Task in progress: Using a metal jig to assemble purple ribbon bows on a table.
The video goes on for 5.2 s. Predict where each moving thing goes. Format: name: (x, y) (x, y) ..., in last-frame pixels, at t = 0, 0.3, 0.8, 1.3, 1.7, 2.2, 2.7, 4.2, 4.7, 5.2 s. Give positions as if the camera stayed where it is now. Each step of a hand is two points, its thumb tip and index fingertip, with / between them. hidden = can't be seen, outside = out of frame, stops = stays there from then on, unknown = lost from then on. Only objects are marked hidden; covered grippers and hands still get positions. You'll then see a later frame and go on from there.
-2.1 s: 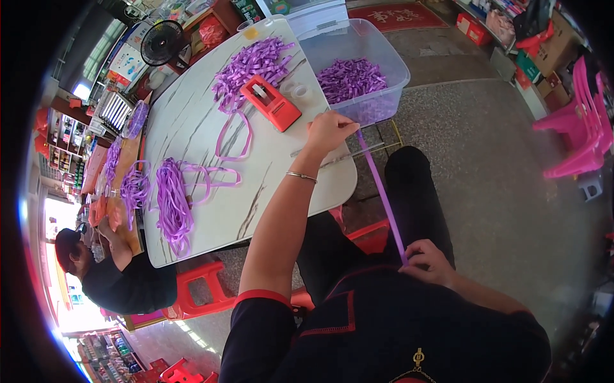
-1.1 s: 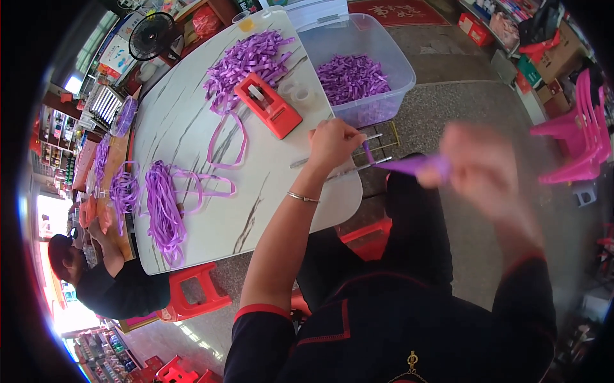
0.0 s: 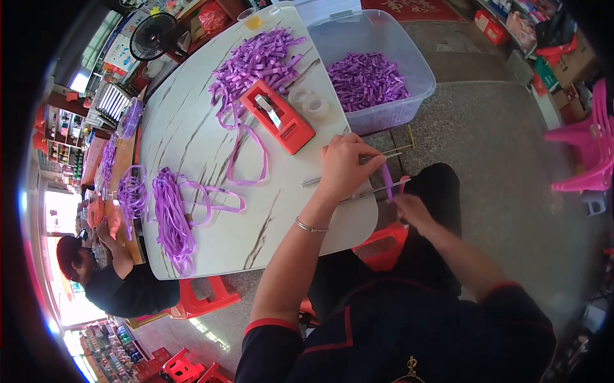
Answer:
purple ribbon loop: (388, 180) (394, 199) (386, 162) (385, 166) (385, 172) (386, 171) (387, 170) (387, 191) (390, 183) (391, 181)
left hand: (378, 160)/(374, 156) (379, 158)/(375, 154) (371, 148)/(366, 149) (372, 145)/(366, 148) (380, 156)/(373, 153) (381, 186)/(385, 181) (385, 204)/(393, 192) (384, 216)/(398, 190) stops
right hand: (394, 197)/(389, 204) (412, 253)/(405, 252) (393, 141)/(380, 142) (377, 135)/(371, 141) (392, 184)/(387, 184) (391, 186)/(389, 186) (396, 183)/(395, 192) (312, 131)/(316, 127) (385, 169)/(394, 167) (389, 171)/(394, 161)

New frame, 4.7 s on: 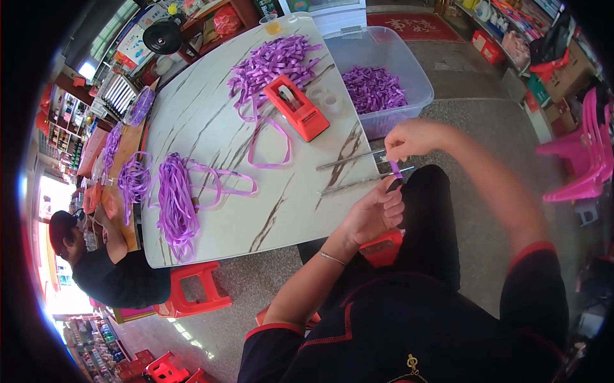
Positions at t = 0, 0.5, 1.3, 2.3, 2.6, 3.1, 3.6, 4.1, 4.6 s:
right hand: (391, 158)/(398, 158) (393, 162)/(398, 155) (394, 147)/(396, 156) (405, 143)/(394, 162) (400, 155)/(396, 161) (386, 165)/(382, 171) (391, 158)/(386, 170) (393, 160)/(401, 163) (377, 168)/(367, 171)

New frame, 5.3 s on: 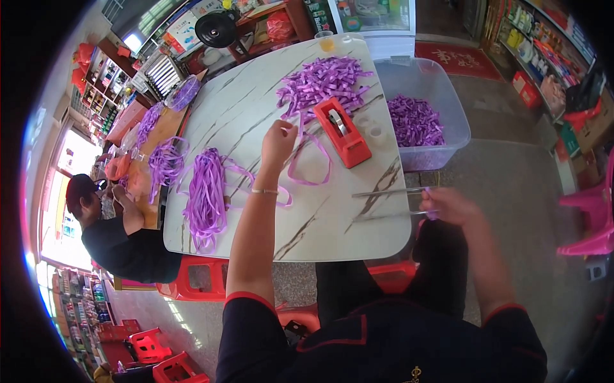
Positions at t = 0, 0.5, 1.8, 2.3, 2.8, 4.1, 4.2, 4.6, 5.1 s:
purple ribbon loop: (309, 160) (309, 157) (406, 245) (444, 254) (443, 238) (425, 237) (414, 235) (409, 245) (425, 239)
left hand: (302, 131)/(295, 133) (300, 140)/(295, 139) (335, 254)/(333, 256) (422, 243)/(431, 222) (442, 239)/(441, 240) (369, 213)/(370, 222) (359, 202)/(362, 210) (392, 162)/(395, 170) (373, 213)/(370, 220)
right hand: (433, 189)/(429, 196) (419, 113)/(423, 115) (478, 233)/(469, 233) (456, 248)/(452, 236) (469, 234)/(470, 230) (474, 259)/(475, 251) (466, 269)/(466, 262) (421, 317)/(417, 313) (478, 260)/(484, 247)

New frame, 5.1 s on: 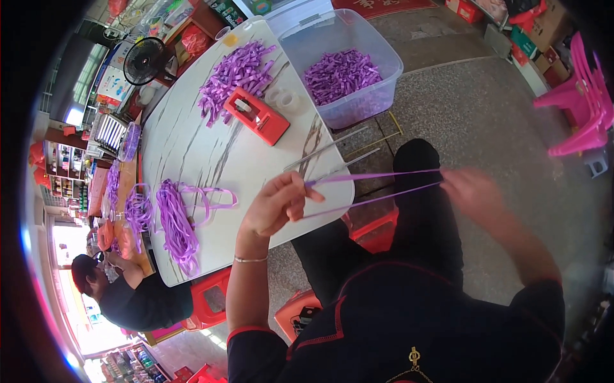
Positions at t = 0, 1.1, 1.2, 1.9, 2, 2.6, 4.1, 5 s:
purple ribbon loop: (374, 187) (397, 193) (383, 198) (365, 209) (364, 209) (363, 173) (398, 184) (377, 213)
left hand: (299, 181)/(298, 190) (345, 205)/(348, 196) (350, 207)/(353, 198) (326, 214)/(329, 202) (327, 211)/(329, 201) (342, 168)/(349, 173) (320, 213)/(319, 212) (339, 215)/(348, 205)
right hand: (445, 189)/(447, 173) (452, 190)/(452, 174) (444, 193)/(442, 174) (389, 198)/(385, 207) (389, 196)/(386, 204) (354, 209)/(344, 205) (451, 176)/(461, 146) (370, 201)/(376, 219)

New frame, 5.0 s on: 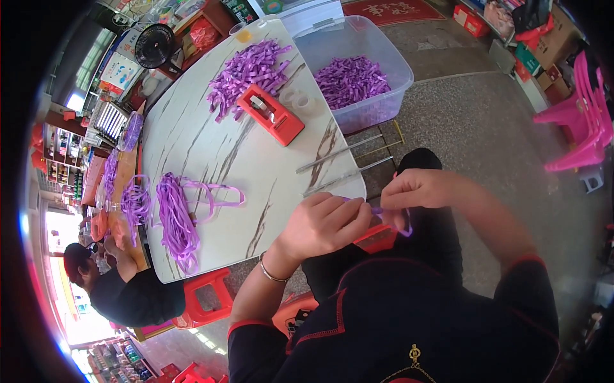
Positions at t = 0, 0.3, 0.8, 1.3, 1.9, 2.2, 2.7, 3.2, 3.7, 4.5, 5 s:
purple ribbon loop: (391, 218) (367, 201) (378, 204) (373, 203) (373, 202) (377, 200) (401, 166) (370, 143) (373, 159) (386, 196) (393, 208)
left hand: (354, 218)/(365, 209) (351, 209)/(359, 201) (354, 211)/(363, 202) (355, 209)/(360, 202) (361, 205)/(361, 203) (366, 197)/(367, 204) (339, 151)/(340, 144) (350, 136)/(350, 132) (362, 139)/(358, 136) stops
right hand: (386, 206)/(389, 223) (385, 196)/(382, 193) (385, 193)/(380, 210) (384, 198)/(381, 198) (384, 199)/(385, 203) (389, 200)/(389, 206) (413, 146)/(407, 154) (380, 154)/(373, 157) (372, 157)/(366, 160) (409, 251)/(407, 251) (419, 278)/(417, 275)

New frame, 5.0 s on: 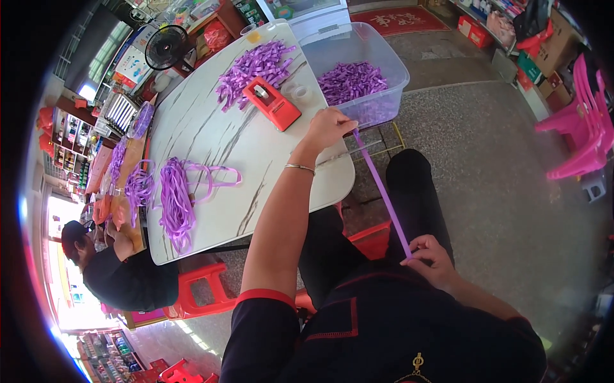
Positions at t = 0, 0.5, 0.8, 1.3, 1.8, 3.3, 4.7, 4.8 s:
purple ribbon loop: (383, 193) (384, 194) (384, 193) (390, 192) (391, 190) (384, 196) (353, 133) (360, 147)
right hand: (408, 265)/(406, 262) (409, 268)/(404, 266) (411, 266)/(407, 264) (421, 257)/(416, 264) (430, 249)/(424, 261) (415, 278)/(404, 270) (343, 103)/(339, 112) (353, 124)/(352, 134)

